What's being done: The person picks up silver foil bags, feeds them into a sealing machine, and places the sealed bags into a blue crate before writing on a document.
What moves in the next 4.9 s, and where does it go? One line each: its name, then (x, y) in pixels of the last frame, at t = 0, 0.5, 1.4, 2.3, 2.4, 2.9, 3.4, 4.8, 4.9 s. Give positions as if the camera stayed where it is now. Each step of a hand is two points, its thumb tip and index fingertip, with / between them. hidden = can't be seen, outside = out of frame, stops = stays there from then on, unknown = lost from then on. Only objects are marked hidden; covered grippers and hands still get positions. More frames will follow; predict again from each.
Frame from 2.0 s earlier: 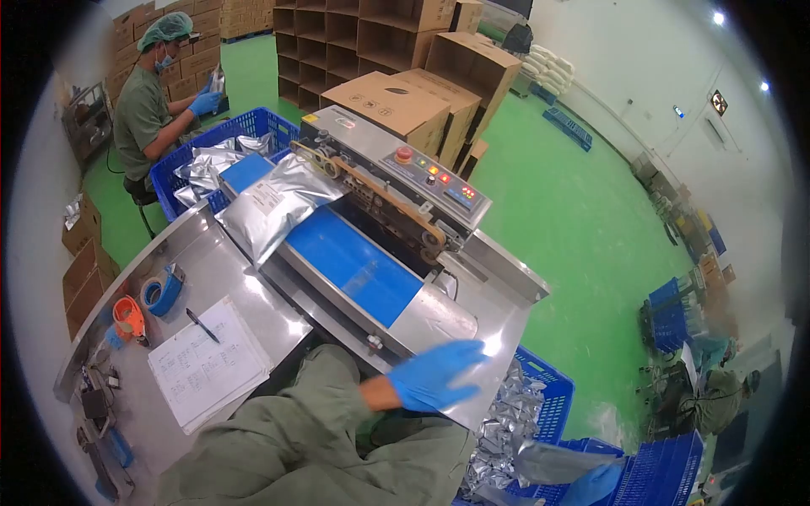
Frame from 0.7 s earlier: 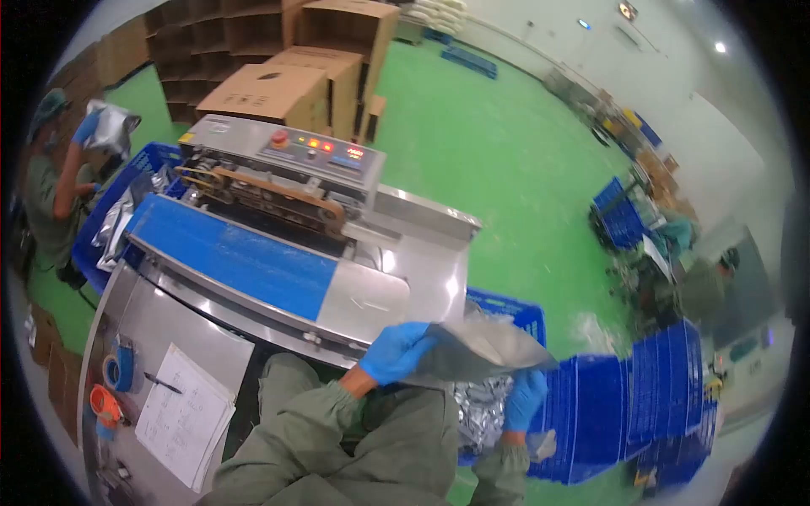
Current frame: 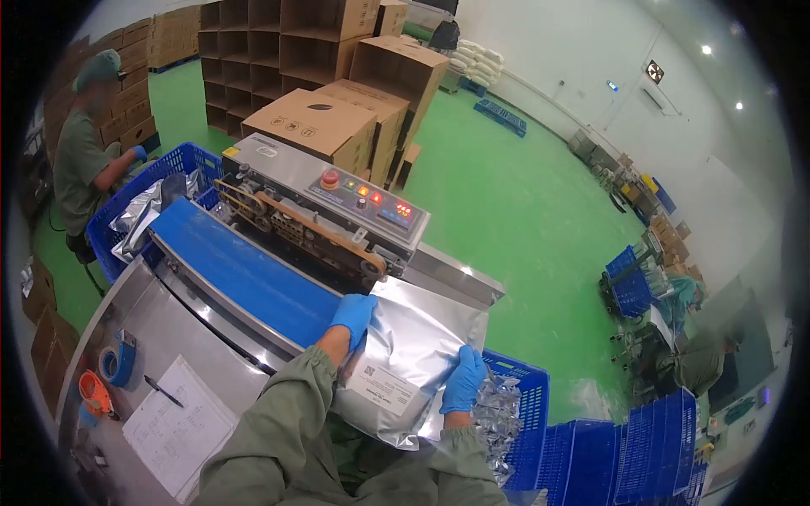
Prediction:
silver foil bag: (405, 357) (342, 326) (186, 243) (186, 243) (186, 243) hidden hidden hidden hidden
silver foil bag: hidden hidden hidden (492, 399) (500, 399) (503, 405) (415, 356) (149, 273) (149, 273)
left hand: (375, 301)/(377, 311) (321, 265)/(309, 254) (369, 405)/(360, 362) (447, 412)/(455, 394) (452, 416)/(461, 398) (421, 370)/(430, 379) (372, 291)/(374, 304) outside/(287, 487) (211, 472)/(198, 450)
right hand: (465, 348)/(455, 355) (538, 454)/(545, 450) (558, 477)/(566, 469) (538, 396)/(549, 377) (541, 387)/(555, 366) (543, 409)/(541, 404) (469, 339)/(464, 345) (399, 459)/(398, 456) (364, 468)/(363, 464)

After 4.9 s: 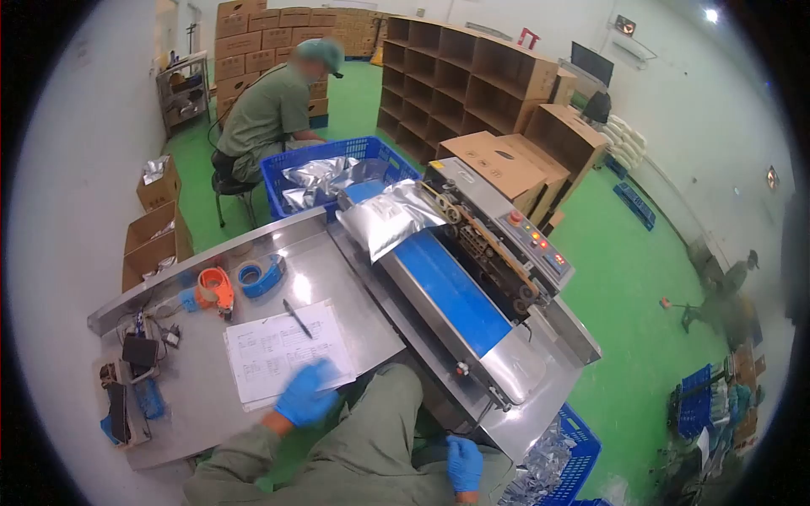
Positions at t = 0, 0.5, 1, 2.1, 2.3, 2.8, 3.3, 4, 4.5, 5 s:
silver foil bag: (390, 218) (390, 218) (390, 218) (288, 167) (296, 176) hidden hidden hidden hidden hidden
black pen: (297, 319) (297, 319) (299, 302) (333, 189) (338, 237) (361, 371) (343, 364) (345, 355) stops
left hand: (332, 391)/(331, 369) (240, 360)/(231, 337) stops
right hand: (454, 442)/(452, 440) (342, 383)/(341, 376) (307, 322)/(312, 312) (319, 179)/(322, 180) (314, 278)/(308, 277) (351, 357)/(353, 347) (326, 359)/(325, 351) stops

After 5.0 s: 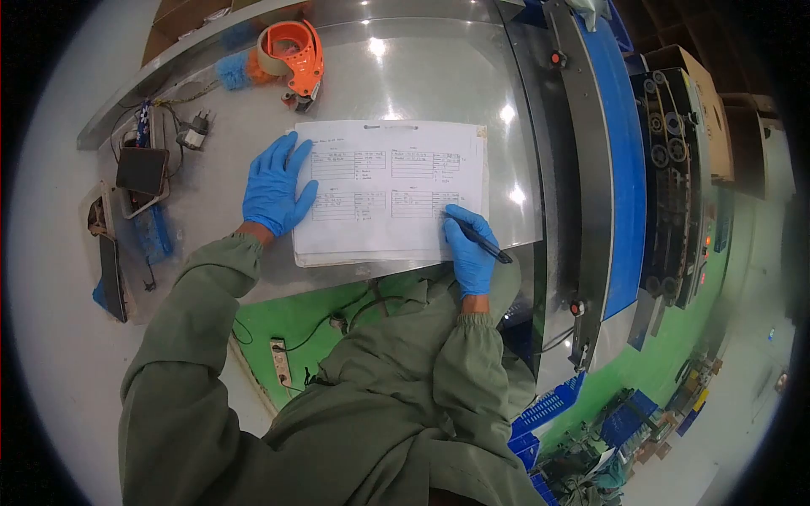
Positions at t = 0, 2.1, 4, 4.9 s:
black pen: (478, 238) (484, 237) (486, 237) (540, 244)
right hand: (451, 223)/(455, 211) (457, 220)/(459, 209) (455, 220)/(457, 211) (559, 235)/(554, 214)

